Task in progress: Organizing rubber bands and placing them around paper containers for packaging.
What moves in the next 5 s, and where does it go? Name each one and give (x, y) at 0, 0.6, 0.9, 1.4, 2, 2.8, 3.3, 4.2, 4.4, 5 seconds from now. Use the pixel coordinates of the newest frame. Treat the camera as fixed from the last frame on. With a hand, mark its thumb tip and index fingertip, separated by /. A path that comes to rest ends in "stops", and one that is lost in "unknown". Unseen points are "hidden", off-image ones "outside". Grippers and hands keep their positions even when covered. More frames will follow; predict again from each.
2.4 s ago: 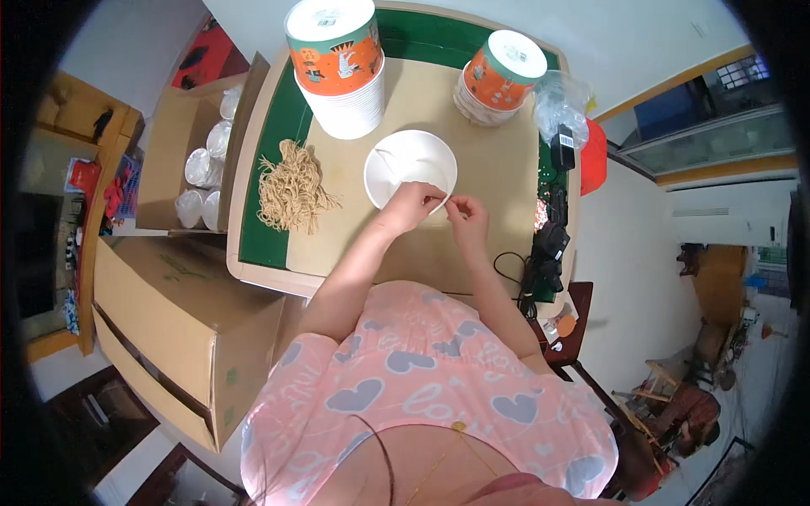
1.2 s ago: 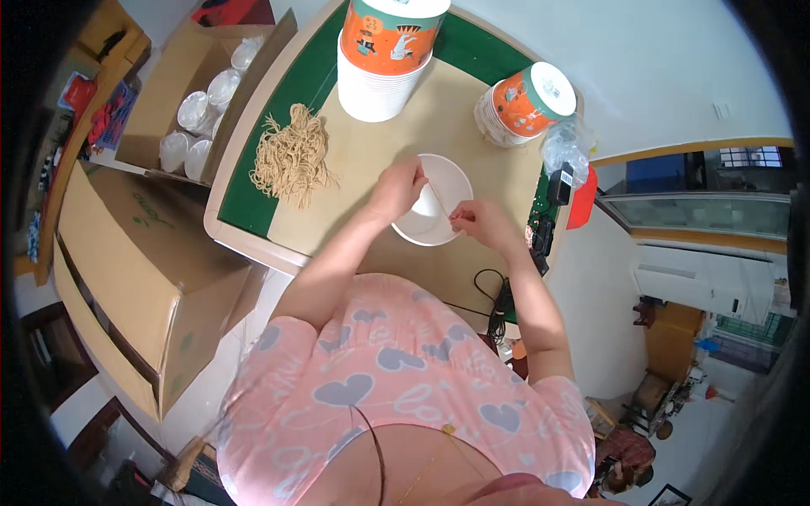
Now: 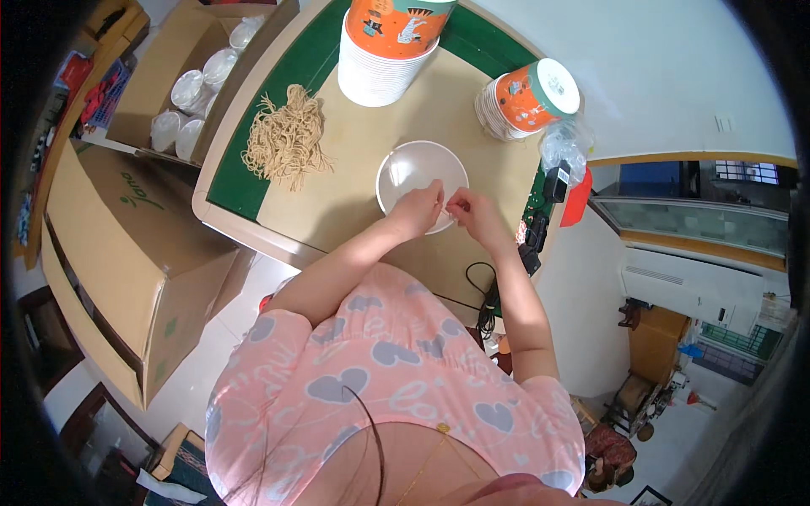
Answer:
orange and green printed paper bucket: (421, 178) (426, 172) (429, 172) (442, 171) (413, 169) (399, 170) stops
tan twine string: (444, 206) (444, 195) (449, 202) (462, 209) (459, 205) (436, 198) (433, 197) (415, 196) (417, 196) (411, 193)
left hand: (437, 203)/(436, 199) (440, 211)/(444, 210) (445, 216)/(445, 212) (455, 216)/(456, 212) (454, 201)/(453, 204) (432, 191)/(432, 199) (431, 196)/(429, 200) (409, 198)/(412, 194) (412, 199)/(414, 193) (401, 192)/(402, 189)
right hand: (449, 209)/(451, 207) (446, 200)/(447, 202) (448, 204)/(448, 206) (462, 204)/(460, 209) (465, 202)/(464, 206) (440, 198)/(440, 198) (436, 212)/(435, 199) (419, 201)/(418, 201) stops

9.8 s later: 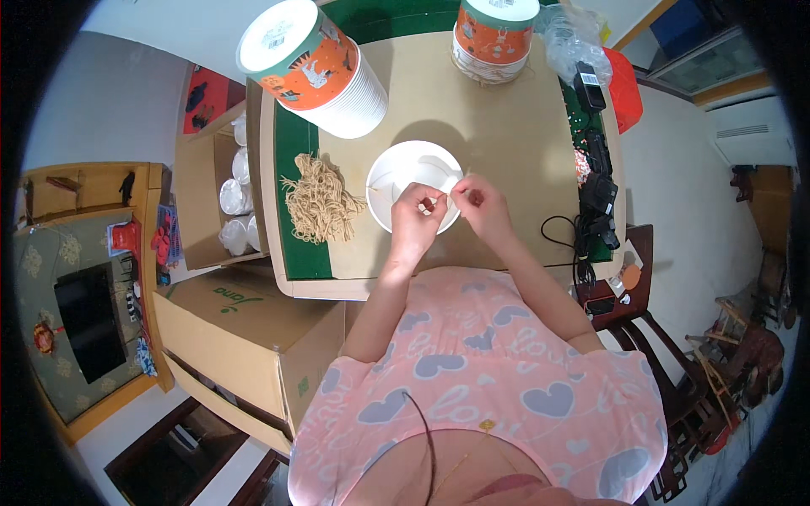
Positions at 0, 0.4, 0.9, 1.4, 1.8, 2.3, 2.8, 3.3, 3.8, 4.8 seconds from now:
tan twine string: (449, 195) (449, 189) (457, 190) (454, 185) (452, 181) (453, 176) (454, 187) (450, 196) (453, 183) (476, 187)
left hand: (441, 199)/(439, 197) (441, 195)/(439, 192) (452, 195)/(452, 192) (453, 200)/(442, 177) (450, 187)/(446, 183) (444, 185)/(444, 185) (451, 190)/(450, 188) (443, 183)/(440, 183) (449, 184)/(444, 179) (471, 193)/(468, 192)
right hand: (453, 195)/(457, 189) (457, 191)/(456, 186) (477, 170)/(472, 161) (469, 177)/(469, 172) (453, 169)/(448, 164) (463, 177)/(462, 173) (460, 189)/(462, 185) (464, 202)/(460, 200) (459, 181)/(458, 179) (486, 155)/(485, 154)

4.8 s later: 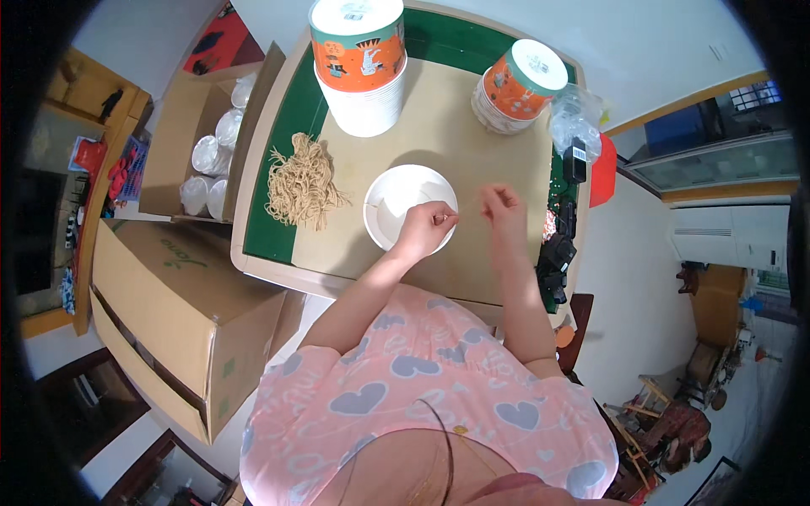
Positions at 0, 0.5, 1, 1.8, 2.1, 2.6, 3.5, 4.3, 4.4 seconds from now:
tan twine string: (461, 215) (461, 212) (462, 214) (438, 210) stops
left hand: (455, 219)/(451, 218) (451, 217)/(446, 216) (452, 221)/(448, 220) (417, 202)/(419, 180) (435, 219)/(435, 203) (423, 226)/(437, 221) (433, 209)/(437, 210) stops
right hand: (482, 190)/(480, 189) (474, 214)/(475, 209) (480, 207)/(483, 209) (446, 210)/(448, 206) (446, 210)/(448, 206) (448, 208)/(448, 206) (446, 218)/(444, 209) (444, 212)/(447, 210) (444, 211)/(447, 211)

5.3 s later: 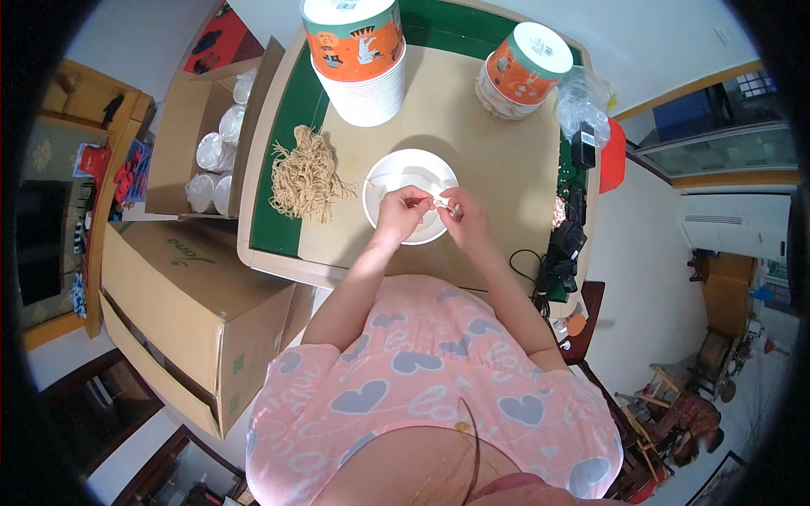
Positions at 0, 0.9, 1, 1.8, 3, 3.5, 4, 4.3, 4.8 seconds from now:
orange and green printed paper bucket: (410, 187) (413, 188) (413, 188) (413, 187) (437, 233) (436, 219) (440, 233) (504, 64) (543, 54)
tan twine string: (438, 204) (440, 202) (440, 202) (441, 201) (469, 203) (434, 182) hidden hidden hidden
left hand: (428, 201)/(431, 200) (436, 199)/(439, 203) (435, 200)/(438, 203) (440, 198)/(442, 203) (462, 212)/(462, 221) (394, 188)/(398, 180) (410, 212)/(403, 216) (458, 72)/(464, 52) (510, 80)/(527, 62)
right hand: (442, 209)/(446, 202) (445, 206)/(449, 203) (445, 206)/(449, 203) (449, 206)/(449, 203) (473, 201)/(477, 199) (474, 187)/(474, 185) (474, 205)/(470, 207) (559, 83)/(550, 81) (579, 81)/(578, 67)

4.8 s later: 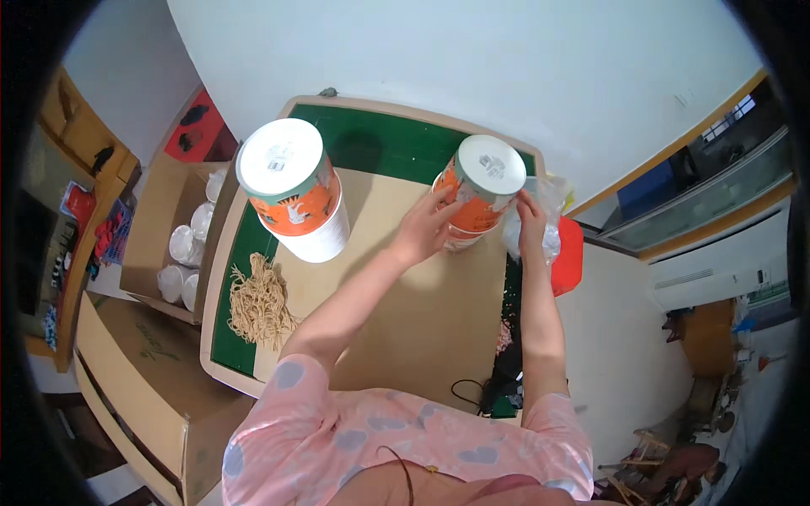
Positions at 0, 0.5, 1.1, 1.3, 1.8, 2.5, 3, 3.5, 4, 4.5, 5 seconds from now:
orange and green printed paper bucket: (481, 183) (468, 190) (467, 198) stops
orange and green printed paper bucket: (289, 176) (289, 176) (296, 172) (292, 166) (236, 203) (397, 346) (387, 341) stops
tan twine string: hidden hidden hidden hidden hidden hidden (219, 288) (356, 385) (371, 415) (404, 396) (382, 400)
left hand: (443, 221)/(460, 201) (352, 274)/(360, 265) (286, 197)/(247, 160) (280, 191)/(240, 150) (122, 178)/(122, 104) (266, 295)/(262, 291) (184, 261)/(189, 260) (342, 405)/(343, 401) (361, 415)/(355, 414) (353, 417)/(354, 416) (364, 397)/(367, 398)
right hand: (523, 200)/(523, 184) (494, 213)/(477, 194) (352, 192)/(336, 149) (350, 192)/(333, 144) (299, 224)/(240, 168) (427, 332)/(428, 313) (437, 343)/(434, 331) (353, 390)/(343, 393) (386, 413)/(380, 401) (451, 382)/(450, 378) (389, 405)/(392, 382)

